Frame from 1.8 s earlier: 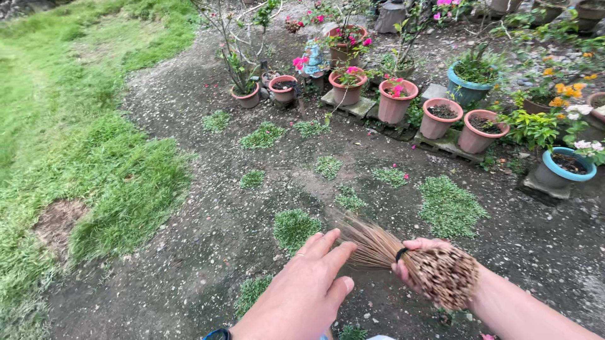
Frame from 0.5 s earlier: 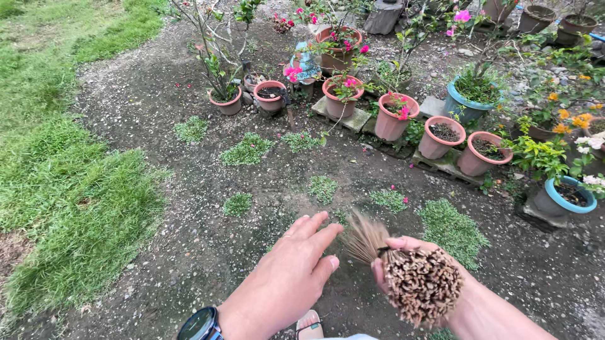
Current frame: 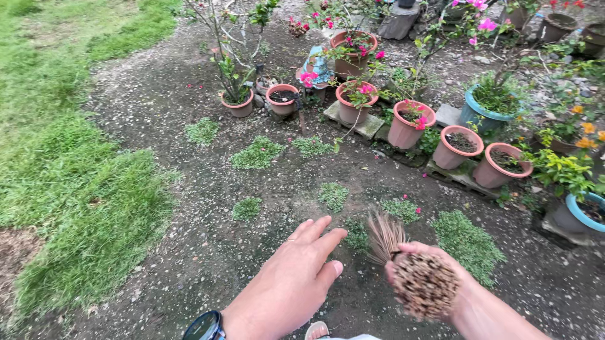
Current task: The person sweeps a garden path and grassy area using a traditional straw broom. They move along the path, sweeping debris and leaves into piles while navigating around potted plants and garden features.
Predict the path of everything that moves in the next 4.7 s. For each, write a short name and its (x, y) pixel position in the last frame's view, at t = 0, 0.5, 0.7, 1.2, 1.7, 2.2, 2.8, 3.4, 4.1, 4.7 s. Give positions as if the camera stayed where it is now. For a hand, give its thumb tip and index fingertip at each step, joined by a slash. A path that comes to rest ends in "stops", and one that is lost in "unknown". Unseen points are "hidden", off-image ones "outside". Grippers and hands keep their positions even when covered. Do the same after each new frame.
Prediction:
straw broom: (412, 269) (424, 262) (423, 241) (428, 192) (458, 167) (406, 113) (335, 80) (279, 80) (296, 81) (340, 84)
left hand: (333, 268)/(339, 231) (347, 252)/(349, 217) (350, 227)/(351, 196) (381, 165)/(380, 143) (411, 141)/(409, 123) (368, 96)/(367, 83) (285, 53)/(286, 46) (247, 51)/(248, 42) (252, 50)/(252, 42) (293, 40)/(286, 27)
right hand: (402, 245)/(395, 261) (415, 239)/(403, 243) (416, 224)/(404, 237) (418, 174)/(406, 190) (450, 153)/(441, 161) (392, 100)/(385, 109) (335, 72)/(327, 68) (271, 68)/(267, 73) (295, 73)/(291, 76) (341, 75)/(332, 78)

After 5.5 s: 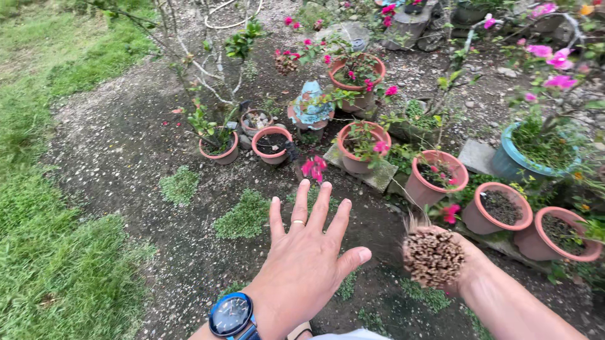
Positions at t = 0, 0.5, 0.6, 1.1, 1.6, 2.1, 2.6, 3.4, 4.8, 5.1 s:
straw broom: (430, 254) (521, 297) (525, 308) (579, 331) outside outside (555, 326) (249, 224) (154, 148) (158, 131)
left hand: (366, 252)/(342, 202) (483, 304)/(455, 236) (504, 316)/(474, 245) outside/(542, 277) outside/(572, 293) outside/(531, 286) (450, 319)/(429, 252) (176, 265)/(150, 221) (71, 164)/(29, 161) (80, 148)/(44, 143)
right hand: (422, 225)/(407, 236) (518, 272)/(507, 274) (526, 280)/(510, 283) (591, 311)/(577, 310) outside/(604, 332) outside (565, 290)/(534, 302) (238, 208)/(232, 229) (142, 152)/(150, 158) (146, 128)/(155, 136)

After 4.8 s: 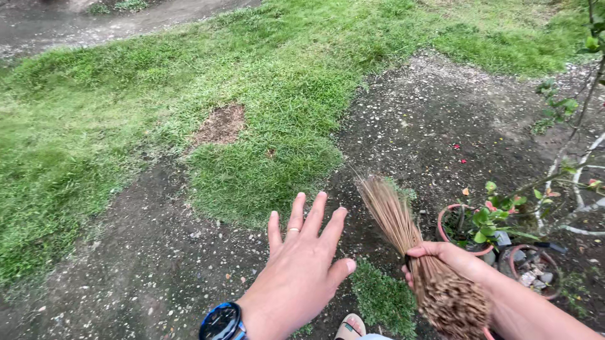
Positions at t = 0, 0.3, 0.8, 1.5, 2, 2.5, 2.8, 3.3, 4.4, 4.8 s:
straw broom: (423, 264) (451, 262) (477, 260) (446, 155) (416, 142) (412, 133) (414, 119) (424, 120) (485, 118) (502, 98)
left hand: (348, 263)/(337, 209) (375, 255)/(366, 202) (399, 220)/(392, 173) (383, 97)/(386, 72) (376, 67)/(373, 50) (356, 69)/(356, 46) (356, 67)/(355, 43) (371, 63)/(371, 39) (448, 41)/(439, 32) (453, 48)/(452, 30)
right hand: (410, 252)/(407, 261) (449, 245)/(442, 256) (470, 235)/(455, 241) (455, 148)/(450, 138) (411, 137)/(404, 148) (402, 132)/(401, 138) (413, 111)/(405, 124) (422, 114)/(418, 122) (485, 108)/(476, 112) (522, 93)/(507, 87)

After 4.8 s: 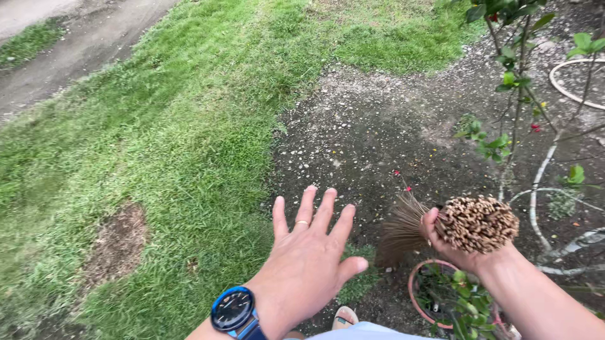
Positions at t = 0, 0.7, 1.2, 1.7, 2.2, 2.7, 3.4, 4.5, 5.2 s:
straw broom: (449, 228) (452, 218) (417, 212) (364, 175) (386, 161) (365, 138) (346, 103) (359, 55) (337, 14)
left hand: (363, 262)/(350, 203) (349, 240)/(342, 187) (310, 178)/(311, 138) (293, 141)/(300, 110) (279, 127)/(284, 99) (277, 121)/(285, 94) (289, 75)/(288, 52) (324, 34)/(322, 13) outside
right hand: (472, 218)/(450, 211) (442, 197)/(435, 203) (408, 206)/(404, 210) (357, 163)/(347, 179) (392, 151)/(385, 165) (356, 125)/(352, 133) (337, 92)/(336, 98) (351, 46)/(352, 48) (332, 5)/(331, 9)

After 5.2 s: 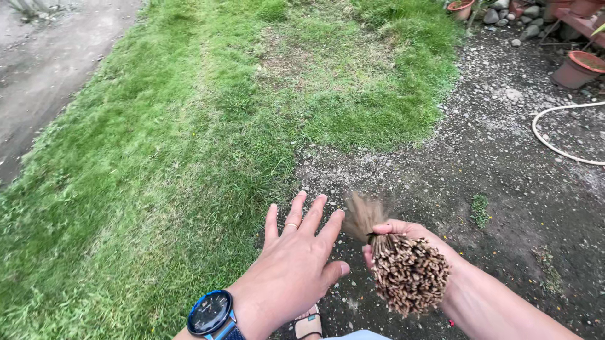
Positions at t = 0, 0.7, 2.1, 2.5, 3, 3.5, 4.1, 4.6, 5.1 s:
straw broom: (395, 255) (390, 223) (429, 131) (455, 120) (469, 114) (487, 105) (489, 119) (482, 157) (501, 126)
left hand: (342, 270)/(336, 212) (319, 218)/(317, 170) (377, 100)/(379, 70) (401, 87)/(405, 62) (428, 63)/(444, 43) (455, 45)/(480, 33) (467, 51)/(500, 47) (468, 53)/(503, 51) (472, 48)/(506, 44)
right hand: (377, 230)/(377, 239) (380, 202)/(373, 214) (425, 117)/(413, 129) (446, 105)/(444, 110) (465, 102)/(456, 108) (497, 96)/(480, 99) (512, 114)/(493, 108) (502, 154)/(499, 155) (524, 122)/(512, 117)

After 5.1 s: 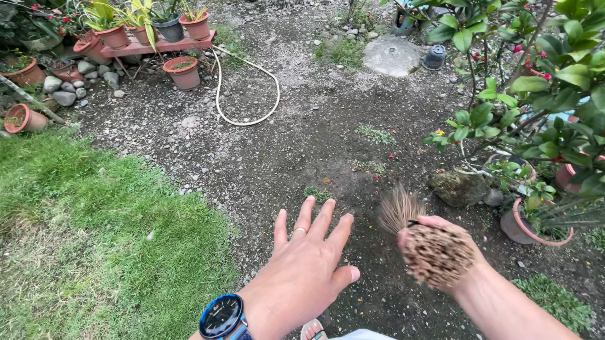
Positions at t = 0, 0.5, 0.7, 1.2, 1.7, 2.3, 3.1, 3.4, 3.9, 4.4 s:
straw broom: (425, 241) (412, 237) (422, 257) (394, 247) (354, 236) (310, 184) (296, 118) (310, 100) (283, 74) (236, 75)
left hand: (355, 272)/(346, 215) (338, 268)/(328, 213) (332, 269)/(322, 212) (317, 275)/(303, 218) (293, 270)/(278, 217) (258, 212)/(236, 176) (262, 115)/(238, 93) (266, 96)/(247, 74) (239, 64)/(224, 45) (189, 51)/(180, 34)
right hand: (419, 214)/(410, 223) (399, 214)/(391, 227) (401, 237)/(392, 256) (382, 239)/(382, 247) (338, 230)/(339, 234) (290, 173)/(295, 177) (280, 108)/(282, 113) (298, 94)/(296, 104) (264, 65)/(265, 72) (224, 69)/(226, 72)

